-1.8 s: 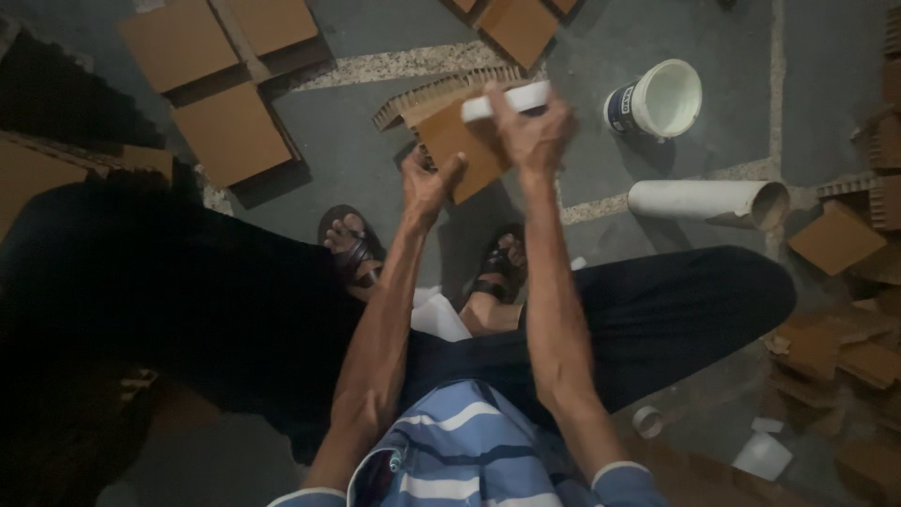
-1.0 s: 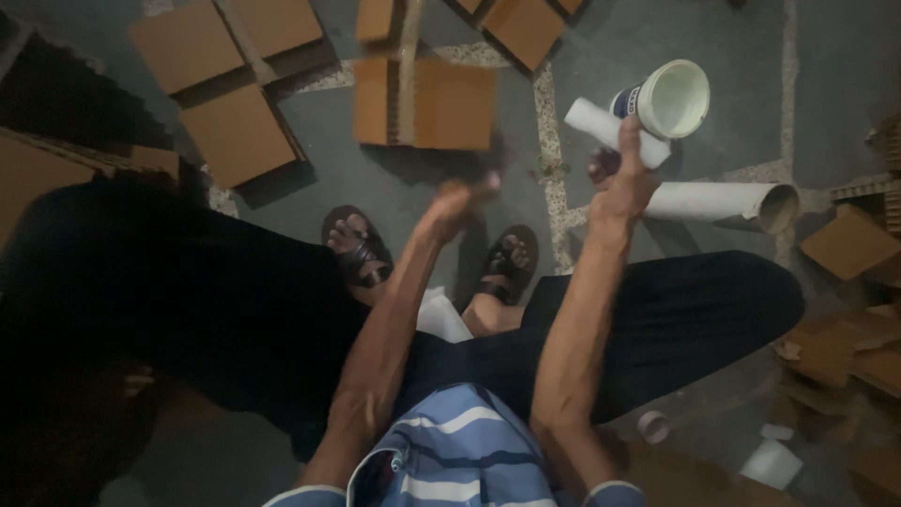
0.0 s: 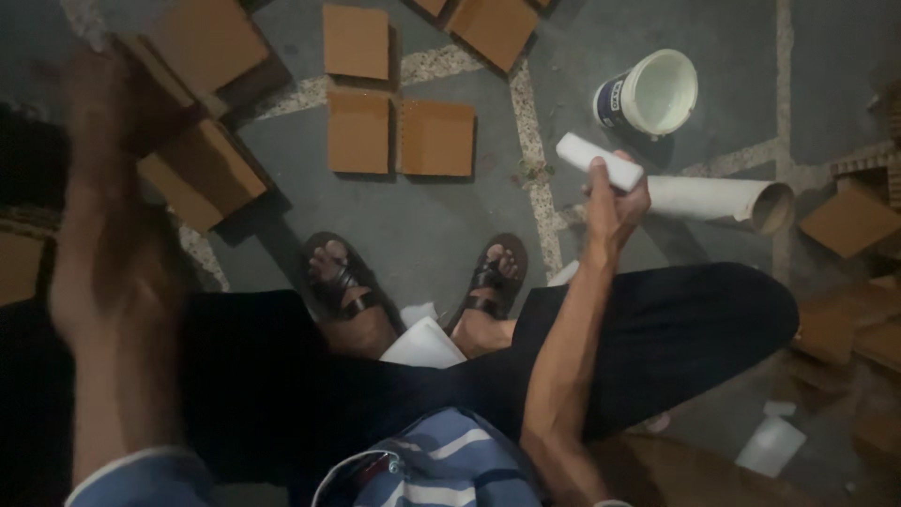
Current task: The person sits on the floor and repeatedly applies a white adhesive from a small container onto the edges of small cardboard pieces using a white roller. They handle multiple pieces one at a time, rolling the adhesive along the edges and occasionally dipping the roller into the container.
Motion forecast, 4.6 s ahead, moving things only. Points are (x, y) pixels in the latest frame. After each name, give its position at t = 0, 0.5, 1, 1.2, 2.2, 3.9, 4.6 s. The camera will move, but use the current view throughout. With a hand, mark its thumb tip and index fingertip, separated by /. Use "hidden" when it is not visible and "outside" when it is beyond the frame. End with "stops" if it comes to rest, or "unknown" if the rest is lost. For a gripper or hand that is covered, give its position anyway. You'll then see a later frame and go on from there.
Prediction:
white foam glue applicator: (600, 162) (690, 75) (726, 60) (702, 68) (469, 96) outside hidden
three-panel honeycomb cardboard piece: (186, 113) (136, 104) (162, 9) outside (352, 74) (431, 102) (459, 119)
left hand: (196, 104)/(128, 35) (197, 73)/outside (185, 29)/outside outside (339, 95)/(266, 18) (396, 128)/(345, 46) (410, 141)/(368, 53)
right hand: (600, 161)/(617, 153) (692, 75)/(708, 72) (738, 62)/(753, 61) (726, 62)/(758, 65) (445, 104)/(475, 94) outside unknown

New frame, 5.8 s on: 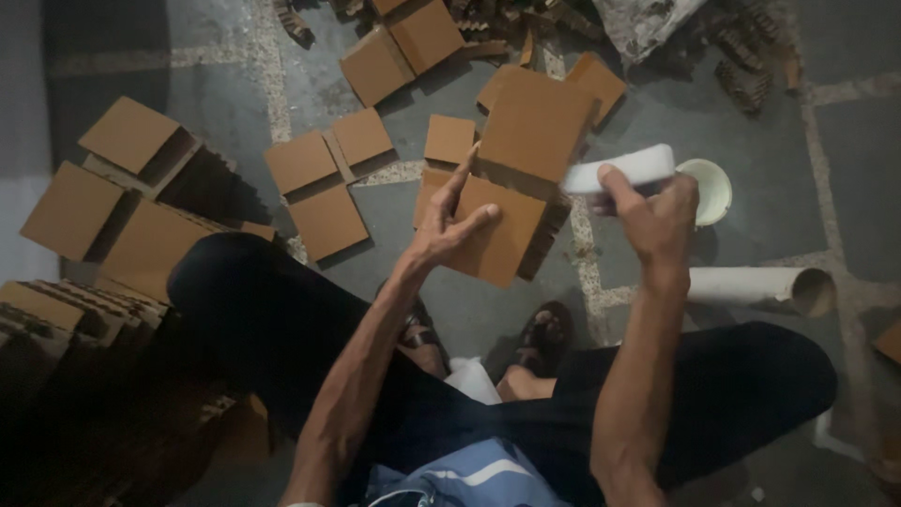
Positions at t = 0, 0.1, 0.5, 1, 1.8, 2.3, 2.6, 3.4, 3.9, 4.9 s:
white foam glue applicator: (618, 170) (651, 128) (605, 196) (651, 157) (671, 141) (682, 123) (648, 143) (755, 101) (672, 105) (600, 230)
three-panel honeycomb cardboard piece: (512, 177) (522, 174) (520, 171) (529, 174) (527, 169) (521, 172) (529, 177) (527, 169) (524, 175) (514, 156)
left hand: (496, 210)/(478, 144) (496, 210)/(479, 146) (495, 210)/(472, 147) (503, 211)/(485, 153) (498, 202)/(488, 151) (494, 200)/(480, 145) (493, 200)/(478, 142) (484, 192)/(493, 141) (482, 195)/(492, 144) (479, 187)/(490, 146)
right hand: (614, 162)/(612, 159) (638, 124)/(636, 125) (607, 188)/(607, 187) (640, 158)/(653, 139) (649, 174)/(673, 120) (658, 151)/(681, 105) (636, 168)/(645, 115) (738, 110)/(756, 86) (658, 112)/(674, 92) (591, 237)/(602, 214)

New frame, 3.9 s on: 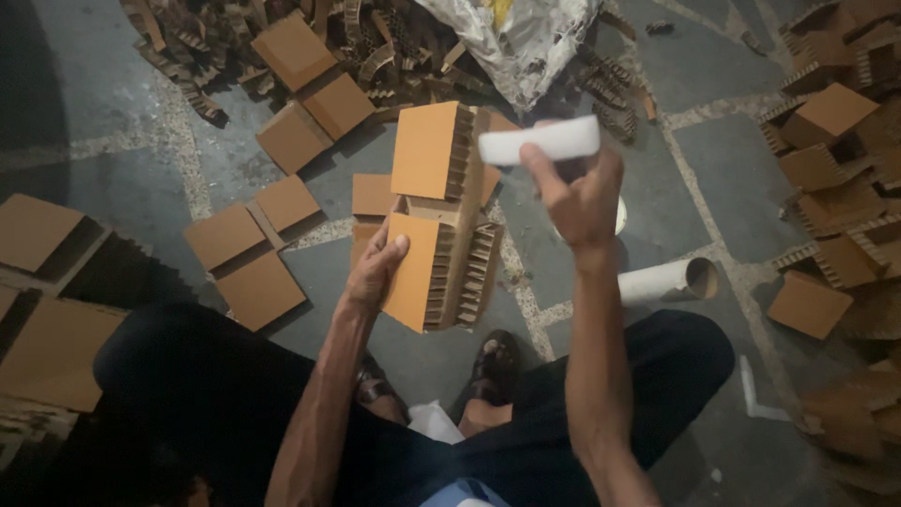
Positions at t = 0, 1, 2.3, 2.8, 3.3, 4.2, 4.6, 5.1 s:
white foam glue applicator: (539, 142) (507, 252) (572, 226) (575, 225) (636, 212) (647, 212) (639, 232) (532, 202)
three-panel honeycomb cardboard piece: (441, 217) (429, 202) (436, 215) (458, 220) (440, 228) (444, 230) (444, 226) (441, 218)
left hand: (405, 240)/(409, 194) (401, 233)/(408, 196) (453, 250)/(457, 245) (436, 249)/(445, 258) (405, 241)/(415, 225) (409, 242)/(417, 224) (408, 239)/(418, 222) (420, 242)/(423, 223)
right hand: (529, 149)/(539, 132) (499, 260)/(506, 238) (561, 219)/(598, 213) (559, 220)/(597, 215) (619, 205)/(650, 204) (644, 210)/(656, 208) (660, 219)/(654, 229) (545, 202)/(547, 194)

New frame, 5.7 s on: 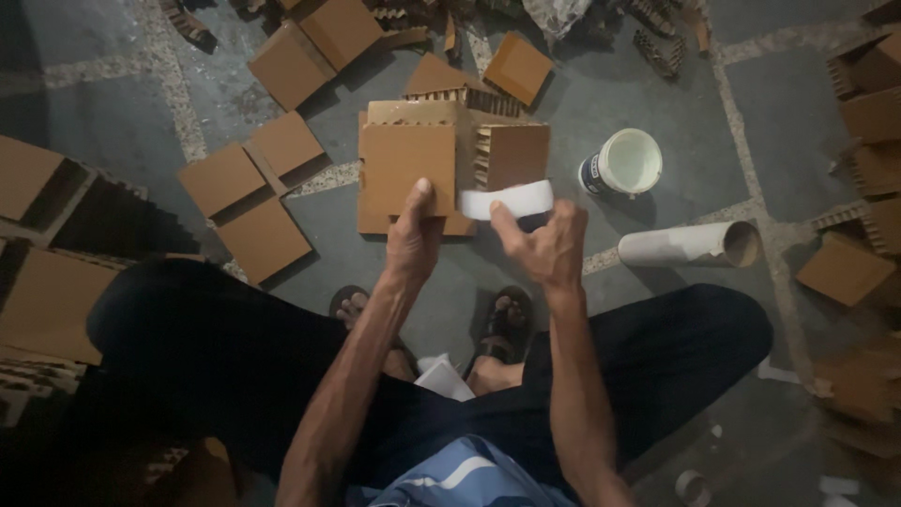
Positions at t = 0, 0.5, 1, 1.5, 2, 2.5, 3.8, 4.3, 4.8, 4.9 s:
white foam glue applicator: (507, 201) (505, 98) (489, 144) (480, 158) (443, 169) (475, 137) (529, 138) (543, 165) (647, 184) (682, 155)
three-panel honeycomb cardboard piece: (450, 158) (439, 158) (400, 138) (387, 140) (341, 145) (371, 135) (423, 151) (438, 158) (449, 163) (451, 173)
left hand: (422, 186)/(428, 165) (423, 183)/(431, 162) (400, 163)/(408, 159) (388, 160)/(401, 152) (345, 168)/(370, 157) (384, 171)/(398, 161) (415, 188)/(427, 170) (419, 195)/(430, 170) (410, 190)/(420, 163) (413, 194)/(425, 169)
right hand: (502, 214)/(512, 207) (494, 111)/(518, 118) (474, 150)/(506, 148) (469, 166)/(503, 156) (447, 164)/(461, 152) (471, 148)/(491, 146) (522, 160)/(533, 142) (528, 180)/(544, 158) (637, 187)/(638, 185) (674, 155)/(676, 160)

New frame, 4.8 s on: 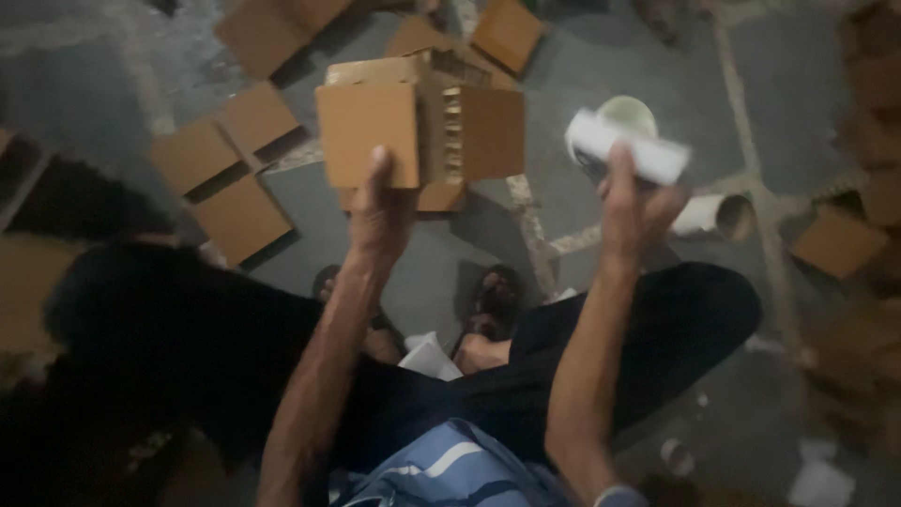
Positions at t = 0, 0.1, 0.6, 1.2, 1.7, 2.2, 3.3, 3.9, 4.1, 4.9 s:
white foam glue applicator: (628, 146) (664, 116) (638, 135) (659, 136) (643, 145) (549, 195) (540, 135) (561, 206) (574, 132) (543, 157)
three-panel honeycomb cardboard piece: (420, 127) (422, 137) (434, 151) (435, 149) (439, 150) (432, 139) (421, 148) (429, 147) (440, 155) (441, 177)
left hand: (378, 156)/(389, 127) (381, 161)/(395, 135) (395, 173)/(404, 145) (396, 170)/(412, 145) (399, 170)/(414, 143) (395, 166)/(414, 141) (393, 179)/(413, 150) (378, 173)/(407, 145) (379, 172)/(412, 145) (378, 169)/(423, 147)
right hand: (618, 150)/(619, 149) (656, 116)/(658, 122) (629, 136)/(645, 134) (665, 132)/(672, 141) (661, 136)/(653, 139) (545, 193)/(556, 176) (538, 138)/(549, 124) (555, 205)/(552, 196) (572, 138)/(576, 121) (528, 169)/(539, 143)

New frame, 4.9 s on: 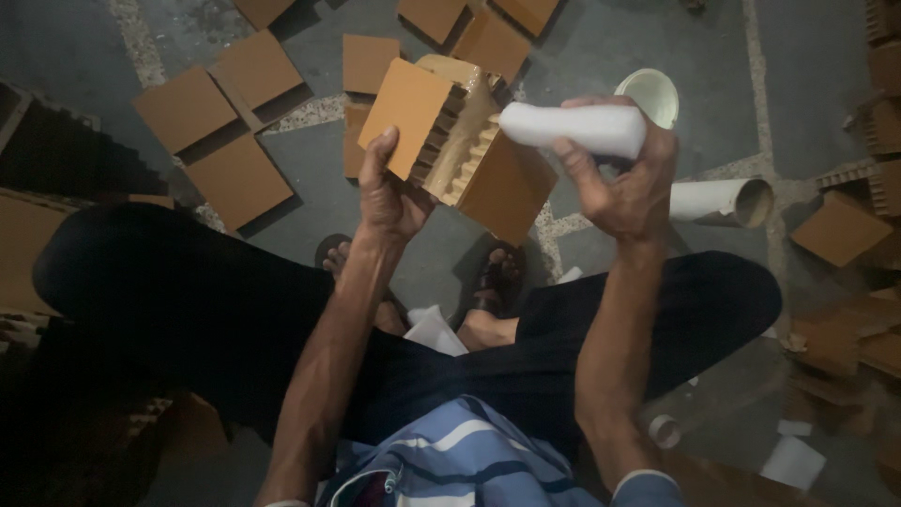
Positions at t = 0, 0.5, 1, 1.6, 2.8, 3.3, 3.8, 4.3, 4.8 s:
white foam glue applicator: (573, 128) (543, 179) (544, 220) (601, 148) (554, 63) (639, 174) (529, 189) (508, 152) (505, 158)
three-panel honeycomb cardboard piece: (456, 144) (449, 136) (456, 129) (471, 141) (495, 196) (436, 154) (429, 147) (439, 162) (432, 162)
left hand: (391, 131)/(438, 110) (392, 127)/(436, 111) (390, 124)/(432, 107) (406, 144)/(446, 118) (445, 175)/(467, 125) (419, 143)/(412, 114) (424, 148)/(420, 123) (442, 164)/(437, 130) (434, 164)/(430, 132)
right hand: (556, 141)/(569, 113) (527, 189)/(541, 166) (558, 217)/(569, 178) (604, 155)/(633, 140) (554, 107)/(578, 44) (640, 192)/(665, 145) (524, 200)/(542, 169) (484, 159)/(503, 134) (482, 171)/(499, 139)

